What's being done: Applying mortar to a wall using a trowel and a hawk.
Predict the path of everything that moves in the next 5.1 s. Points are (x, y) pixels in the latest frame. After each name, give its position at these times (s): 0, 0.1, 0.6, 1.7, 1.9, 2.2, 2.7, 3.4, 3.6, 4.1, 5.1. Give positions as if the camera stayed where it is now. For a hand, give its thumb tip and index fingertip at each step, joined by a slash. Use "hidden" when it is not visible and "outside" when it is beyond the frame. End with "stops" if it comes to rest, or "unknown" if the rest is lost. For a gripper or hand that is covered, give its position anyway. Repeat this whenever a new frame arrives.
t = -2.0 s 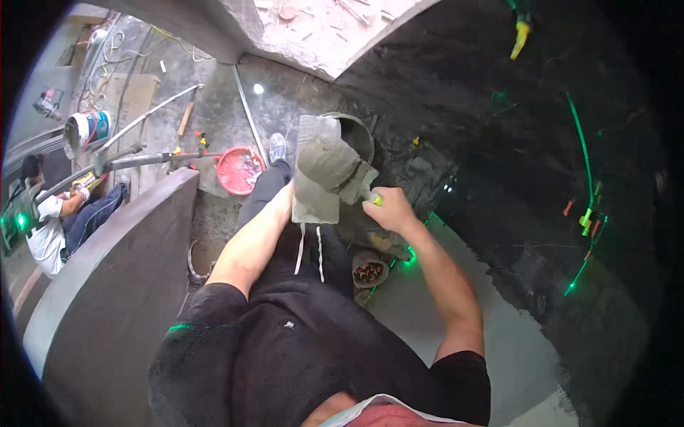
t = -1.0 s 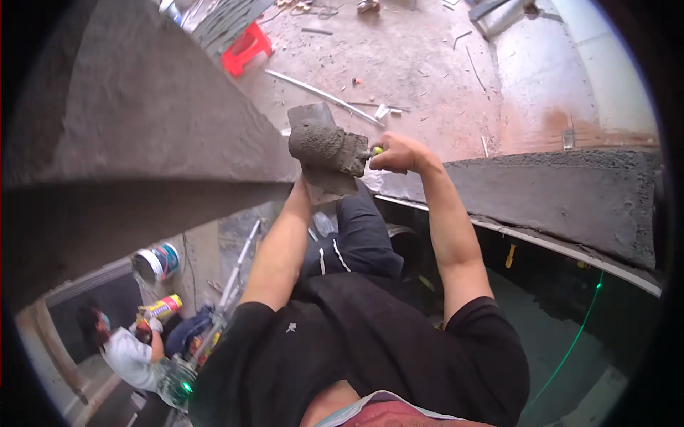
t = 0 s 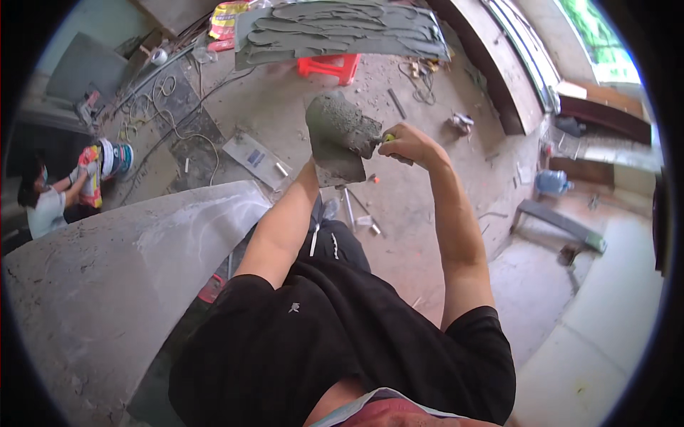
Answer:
rectangular plastering trowel (hawk) with green handle: (336, 149) (335, 131) (300, 67) (271, 48) (275, 44) (287, 56) (278, 31) (288, 18) (265, 7) (276, 10) (277, 40)
narrow masonry trowel with green handle: (370, 138) (366, 113) (310, 16) (308, 31) (310, 40) (296, 22) (293, 22) (318, 30) (327, 45) (293, 3) (302, 23)
left hand: (345, 130)/(350, 126) (341, 112)/(347, 109) (290, 66)/(298, 61) (268, 49)/(275, 50) (273, 44)/(280, 46) (283, 56)/(290, 57) (268, 36)/(274, 29) (296, 16)/(299, 16) outside/(275, 3) (285, 3)/outside (256, 43)/(268, 41)
right hand: (385, 152)/(391, 154) (383, 126)/(389, 128) (322, 19)/(327, 21) (320, 26)/(326, 27) (320, 35)/(326, 34) (305, 28)/(310, 30) (305, 31)/(310, 32) (324, 33)/(330, 35) (344, 44)/(350, 45) outside/(307, 4) (320, 19)/(319, 17)

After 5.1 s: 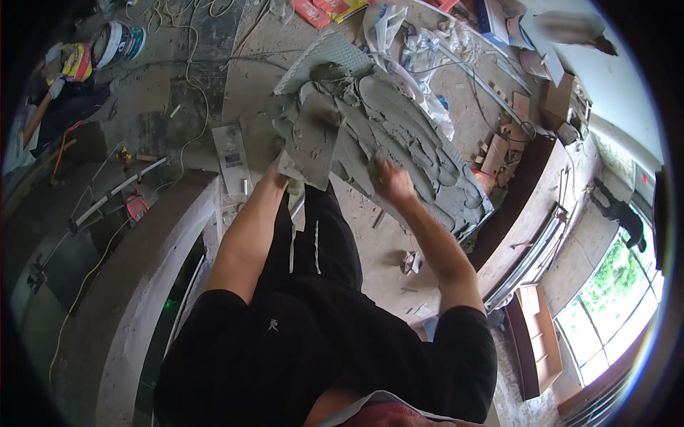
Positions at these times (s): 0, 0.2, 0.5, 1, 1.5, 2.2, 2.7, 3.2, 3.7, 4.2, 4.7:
rectangular plastering trowel (hawk) with green handle: (312, 142) (315, 144) (310, 145) (311, 150) (309, 181) (312, 184) (329, 175) (327, 199) (316, 185) (306, 169) (307, 158)
narrow masonry trowel with green handle: (358, 147) (380, 113) (348, 170) (369, 127) (361, 115) (336, 108) (325, 106) (336, 109) (332, 110) (318, 89) (314, 85)
left hand: (287, 127)/(307, 124) (298, 134)/(308, 127) (303, 142)/(313, 136) (307, 146)/(307, 148) (304, 145)/(303, 143) (319, 136)/(325, 145) (309, 139)/(312, 144) (307, 138)/(298, 140) (315, 138)/(296, 135) (303, 119)/(285, 119) (302, 118)/(284, 122)
right hand: (374, 170)/(379, 163) (380, 146)/(388, 144) (372, 198)/(373, 187) (370, 154)/(368, 158) (349, 147)/(344, 152) (321, 164)/(314, 163) (340, 167)/(324, 174) (334, 213)/(318, 220) (329, 187)/(312, 196) (323, 166)/(309, 179) (326, 156)/(311, 171)

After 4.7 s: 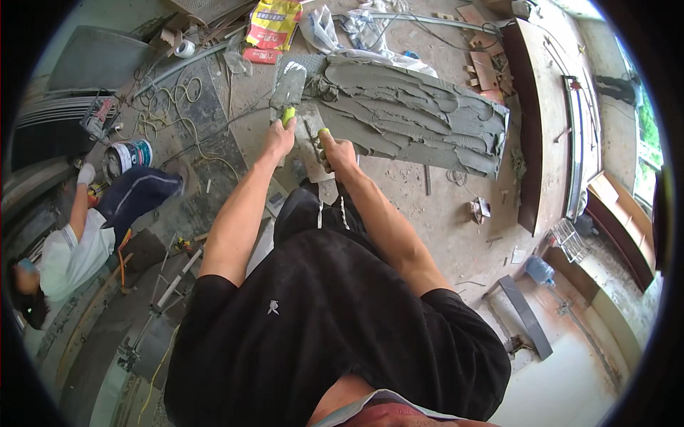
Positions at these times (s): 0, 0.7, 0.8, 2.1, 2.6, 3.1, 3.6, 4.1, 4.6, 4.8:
rectangular plastering trowel (hawk) with green handle: (313, 142) (352, 118) (362, 114) (392, 115) (397, 112) (407, 109) (414, 106) (395, 106) (426, 99) (405, 97)
narrow masonry trowel with green handle: (289, 94) (323, 127) (321, 120) (344, 124) (349, 119) (353, 119) (352, 116) (369, 124) (354, 120) (373, 124)
left hand: (295, 120)/(286, 132) (317, 145)/(304, 154) (314, 149)/(302, 154) (306, 137)/(303, 131) (313, 131)/(309, 127) (319, 134)/(316, 129) (312, 132)/(309, 128) (331, 135)/(328, 130) (324, 133)/(321, 128) (335, 141)/(333, 133)
right hand: (325, 133)/(323, 151) (360, 107)/(358, 126) (371, 103)/(368, 122) (406, 133)/(416, 133) (406, 130)/(417, 130) (410, 129)/(422, 130) (431, 125)/(443, 127) (417, 124)/(430, 123) (430, 120)/(441, 123) (417, 125)/(429, 124)

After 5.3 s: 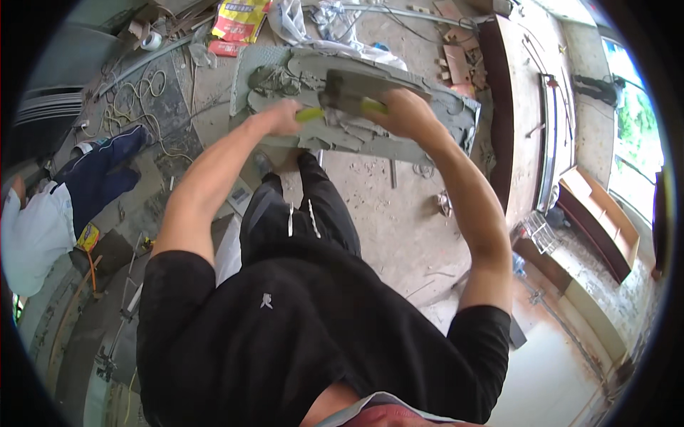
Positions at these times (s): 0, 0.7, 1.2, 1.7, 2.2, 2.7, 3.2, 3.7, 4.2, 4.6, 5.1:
rectangular plastering trowel (hawk) with green handle: (369, 94) (354, 84) (368, 79) (324, 85) (337, 80) (319, 150) (280, 163) (308, 132) (326, 96) (292, 156) (320, 101)
narrow masonry trowel with green handle: (330, 111) (327, 114) (313, 102) (319, 115) (303, 113) (238, 85) (231, 84) (232, 102) (268, 111) (240, 97) (246, 106)
left hand: (295, 128)/(293, 122) (286, 125)/(285, 119) (275, 121)/(275, 116) (280, 112)/(279, 108) (265, 138)/(266, 133) (245, 130)/(250, 131) (249, 135)/(247, 140) (242, 147)/(234, 157) (259, 158)/(251, 164) (239, 148)/(231, 156) (254, 149)/(252, 152)
right hand: (374, 115)/(392, 113) (370, 104)/(387, 108) (363, 106)/(386, 105) (333, 102)/(353, 96) (359, 99)/(373, 100) (313, 195)/(319, 175) (275, 202)/(278, 181) (306, 178)/(305, 167) (310, 126)/(315, 121) (295, 183)/(294, 167) (316, 139)/(320, 131)

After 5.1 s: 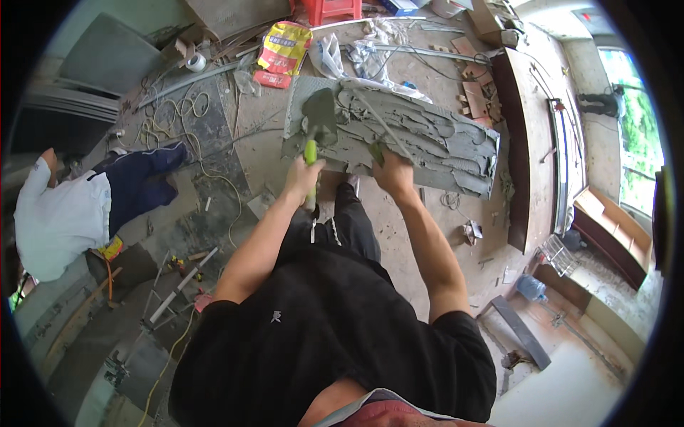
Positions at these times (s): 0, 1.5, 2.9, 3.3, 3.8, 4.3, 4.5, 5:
rectangular plastering trowel (hawk) with green handle: (382, 128) (287, 147) (231, 240) (229, 215) (233, 228) (239, 228) (239, 237) (245, 246)
narrow masonry trowel with green handle: (317, 125) (287, 168) (378, 115) (376, 99) (333, 125) (343, 98) (333, 122) (308, 69)
left hand: (322, 164)/(319, 168) (284, 155)/(301, 157) (232, 242)/(233, 242) (231, 222)/(232, 223) (234, 232)/(235, 233) (241, 238)/(240, 240) (243, 244)/(242, 245) (250, 258)/(249, 258)
right hand: (378, 160)/(381, 154) (297, 180)/(306, 170) (369, 129)/(373, 138) (378, 114)/(381, 123) (342, 133)/(335, 147) (354, 107)/(359, 109) (346, 130)/(358, 137) (319, 80)/(327, 77)

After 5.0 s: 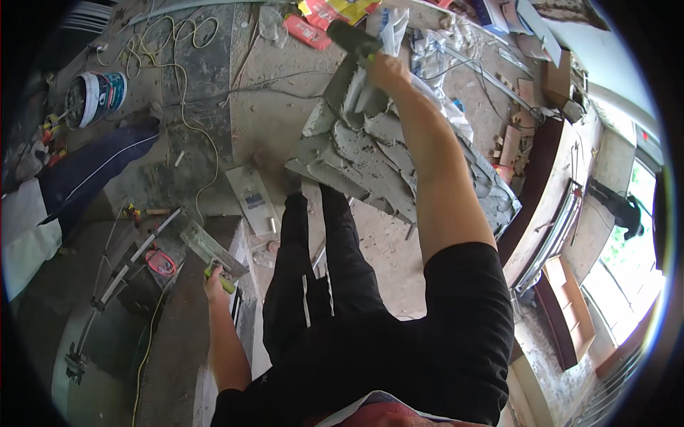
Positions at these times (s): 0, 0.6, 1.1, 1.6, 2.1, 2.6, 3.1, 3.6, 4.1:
rectangular plastering trowel (hawk) with green handle: (214, 253) (214, 255) (208, 247) (204, 241) (212, 256) (212, 269) (205, 264) (207, 255) (207, 252)
narrow masonry trowel with green handle: (358, 46) (388, 76) (439, 115) (345, 143) (329, 142) (346, 110) (308, 135) (383, 117) (379, 118)
left hand: (218, 269)/(217, 268) (219, 268)/(218, 265) (213, 265)/(211, 260) (208, 257)/(205, 252) (216, 273)/(213, 269) (217, 282)/(214, 278) (213, 281)/(211, 277) (213, 273)/(211, 268) (211, 265)/(210, 260)
right hand: (368, 67)/(378, 67) (383, 87)/(385, 102) (439, 126)/(435, 141) (364, 153)/(368, 175) (339, 163)/(349, 175) (352, 124)/(357, 135) (323, 155)/(336, 163) (402, 139)/(407, 142) (388, 131)/(388, 150)

